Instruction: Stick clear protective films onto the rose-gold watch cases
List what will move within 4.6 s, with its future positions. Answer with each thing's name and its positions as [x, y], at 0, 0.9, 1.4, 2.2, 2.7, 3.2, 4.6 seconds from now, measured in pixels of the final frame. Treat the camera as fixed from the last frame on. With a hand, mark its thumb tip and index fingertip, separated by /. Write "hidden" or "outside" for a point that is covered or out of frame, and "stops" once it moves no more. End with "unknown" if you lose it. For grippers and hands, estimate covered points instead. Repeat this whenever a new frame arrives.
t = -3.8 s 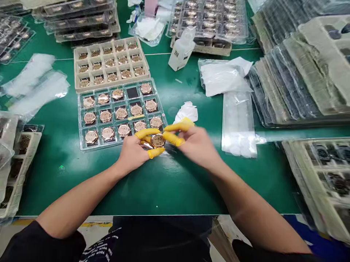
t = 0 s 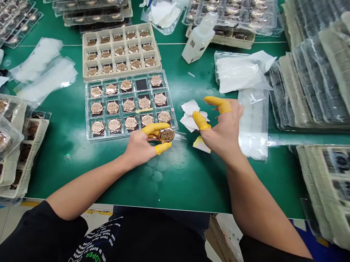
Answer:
yellow and white scraper card: [202, 144] [202, 144] hidden hidden hidden [177, 137] [172, 140]
right hand: [190, 117]/[195, 106] [197, 129]/[199, 130] [167, 137]/[171, 137] [165, 133]/[170, 134] unknown

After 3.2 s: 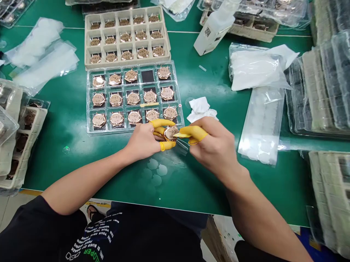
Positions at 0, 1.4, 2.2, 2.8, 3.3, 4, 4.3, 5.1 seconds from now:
rose-gold watch case: [171, 133] [169, 130] [173, 134] [153, 69] [150, 72] [146, 75] stops
rose-gold watch case: [131, 75] [131, 75] [131, 75] [131, 75] [130, 77] [172, 136] [171, 133] [168, 131]
yellow and white scraper card: [182, 135] [177, 138] [187, 131] [195, 126] stops
small white wipe: [199, 105] [199, 105] [199, 105] [199, 105] [199, 105] [199, 105] [197, 104] [174, 125]
clear sheet of round protective films: [159, 164] [158, 165] [155, 167] [155, 171] [154, 172] [154, 170] stops
left hand: [174, 147]/[175, 126] [173, 145]/[173, 123] [174, 146]/[178, 127] [175, 146]/[177, 131] [174, 146]/[177, 134] [175, 152]/[177, 131] [173, 146]/[174, 127] [174, 145]/[173, 124]
right hand: [197, 135]/[183, 138] [191, 132]/[178, 139] [179, 136]/[182, 112] [153, 73]/[151, 67] [129, 81]/[131, 73] [165, 142]/[167, 124] [198, 104]/[205, 103] [177, 126]/[176, 127]

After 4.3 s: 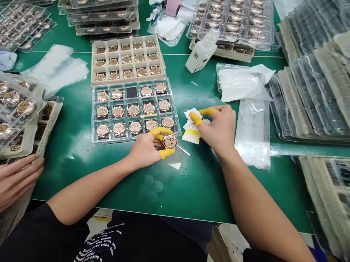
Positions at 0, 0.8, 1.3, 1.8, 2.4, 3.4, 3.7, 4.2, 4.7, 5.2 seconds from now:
rose-gold watch case: [170, 141] [167, 139] [168, 137] [165, 133] [172, 144] [169, 140] stops
small white wipe: [192, 115] [172, 134] [171, 133] [212, 99] stops
clear sheet of round protective films: [157, 178] [158, 177] [156, 177] [153, 176] [159, 180] [168, 179] [169, 178] [168, 178] [168, 178] [163, 172]
left hand: [173, 154]/[172, 136] [173, 153]/[172, 133] [173, 152]/[171, 133] [172, 145]/[166, 126] [174, 154]/[174, 137] stops
right hand: [193, 115]/[200, 114] [175, 135]/[174, 136] [173, 136]/[174, 137] [202, 123]/[200, 118] [179, 141]/[180, 144] [174, 140]/[175, 142] [174, 140]/[174, 143] [172, 140]/[173, 142] [186, 131]/[192, 125] [167, 141]/[171, 143]

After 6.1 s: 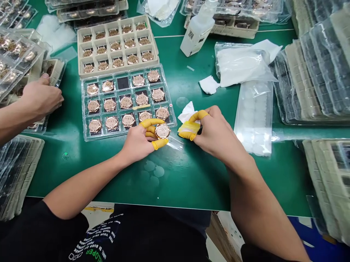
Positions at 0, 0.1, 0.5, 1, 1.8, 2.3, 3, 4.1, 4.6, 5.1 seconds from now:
rose-gold watch case: [162, 131] [163, 131] [162, 132] [162, 130] [164, 132] [165, 136] [167, 131] hidden [123, 80] [123, 80]
rose-gold watch case: [108, 86] [108, 86] [108, 86] [108, 86] [108, 86] [108, 86] [108, 86] [104, 85] [163, 138] [163, 132]
yellow and white scraper card: [189, 128] [196, 123] [172, 137] [178, 127] [175, 123] [169, 141] [179, 135] hidden hidden [180, 134]
clear sheet of round protective films: [156, 164] [157, 165] [156, 166] [157, 165] [157, 165] [156, 168] [156, 168] [150, 174] [152, 169] [156, 164]
left hand: [168, 144]/[165, 125] [168, 144]/[164, 125] [168, 146]/[163, 126] [167, 144]/[163, 125] [167, 144]/[166, 127] [167, 148]/[167, 128] [168, 144]/[168, 125] [164, 145]/[166, 139] [172, 149]/[170, 129] [167, 146]/[165, 126]
right hand: [191, 133]/[188, 124] [197, 129]/[195, 126] [171, 137]/[169, 136] [177, 131]/[176, 132] [184, 123]/[171, 121] [176, 137]/[165, 142] [176, 129]/[179, 107] [106, 87]/[102, 80] [160, 136]/[165, 124] [197, 115]/[200, 110]

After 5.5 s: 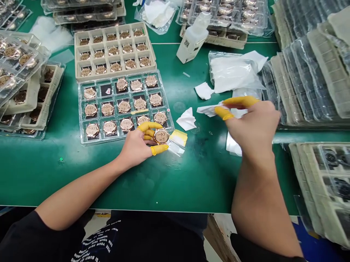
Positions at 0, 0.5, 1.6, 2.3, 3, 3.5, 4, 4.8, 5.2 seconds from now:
yellow and white scraper card: [178, 138] [178, 138] [178, 138] [178, 138] [178, 138] [178, 138] [178, 138] [178, 138] [188, 131]
folded white wipe: [186, 120] [184, 127] [175, 134] [185, 115] stops
clear sheet of round protective films: [154, 169] [151, 172] [153, 171] [161, 173] stops
right hand: [215, 109]/[222, 108] [179, 125]/[181, 125] [164, 134]/[165, 134] [177, 137]/[175, 131] [164, 139]/[170, 138] [163, 138]/[167, 138] [162, 136]/[166, 138] [189, 118]/[190, 129] [194, 140]/[193, 132]

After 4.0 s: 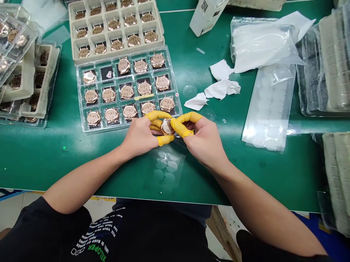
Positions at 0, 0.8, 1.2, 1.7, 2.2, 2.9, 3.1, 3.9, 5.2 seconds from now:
rose-gold watch case: [124, 65] [124, 65] [124, 65] [124, 65] [124, 65] [124, 65] [120, 73] [120, 69] [120, 69]
rose-gold watch case: [168, 127] [169, 126] [170, 126] [168, 127] [171, 128] [105, 76] stops
rose-gold watch case: [89, 76] [89, 76] [89, 76] [89, 76] [89, 76] [89, 76] [89, 76] [78, 60] [164, 126]
yellow and white scraper card: [186, 126] [186, 126] [197, 118] [181, 126] hidden hidden hidden [198, 111] hidden
folded white wipe: [196, 102] [196, 102] [196, 102] [196, 102] [196, 102] [196, 102] [196, 102] [196, 102] [175, 126]
clear sheet of round protective films: [167, 164] [166, 163] [166, 163] [164, 163] [157, 167] [153, 172] [152, 170] [147, 171] [155, 161]
left hand: [172, 141]/[172, 119] [172, 140]/[171, 120] [172, 140]/[171, 120] [171, 141]/[170, 121] [175, 141]/[175, 120] [173, 141]/[174, 133] [173, 139]/[175, 132] [163, 139]/[162, 136] [169, 140]/[169, 119]
right hand: [168, 124]/[172, 126] [201, 101]/[201, 115] [203, 129]/[203, 120] [177, 133]/[181, 132] [171, 124]/[174, 108] [117, 64]/[125, 67] [116, 68]/[122, 67] [77, 58]/[83, 56] [174, 123]/[174, 122]

